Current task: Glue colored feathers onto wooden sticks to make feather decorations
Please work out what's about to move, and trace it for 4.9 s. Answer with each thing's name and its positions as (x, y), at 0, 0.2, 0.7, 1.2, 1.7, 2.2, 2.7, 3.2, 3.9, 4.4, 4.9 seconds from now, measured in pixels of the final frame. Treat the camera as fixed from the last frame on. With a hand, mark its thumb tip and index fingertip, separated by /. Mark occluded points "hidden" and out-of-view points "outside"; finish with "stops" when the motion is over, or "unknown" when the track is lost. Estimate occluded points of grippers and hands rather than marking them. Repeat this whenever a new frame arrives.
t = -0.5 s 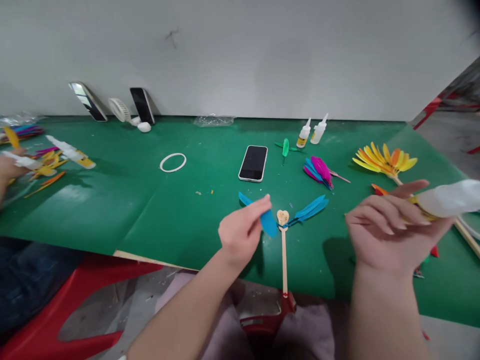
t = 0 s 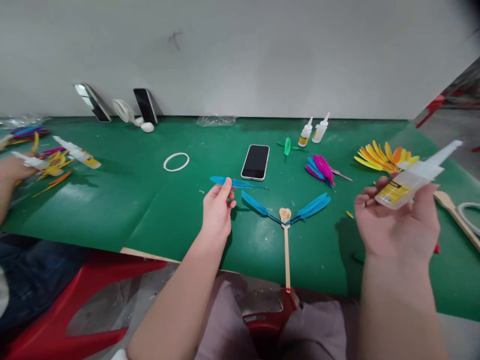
white glue bottle with yellow label: (409, 182) (393, 183) (384, 192) (358, 195) (350, 197) (348, 197) stops
blue feather: (234, 184) (246, 188) (260, 197) stops
left hand: (234, 179)/(230, 189) (243, 182)/(233, 199) (261, 190)/(254, 204) (262, 191)/(254, 205) stops
right hand: (443, 182)/(398, 175) (414, 184)/(391, 182) (379, 189)/(383, 189) (344, 197)/(356, 188) (335, 200)/(350, 189) (334, 201)/(347, 190) (331, 203)/(352, 189) (298, 230)/(289, 221) (293, 230)/(286, 221) stops

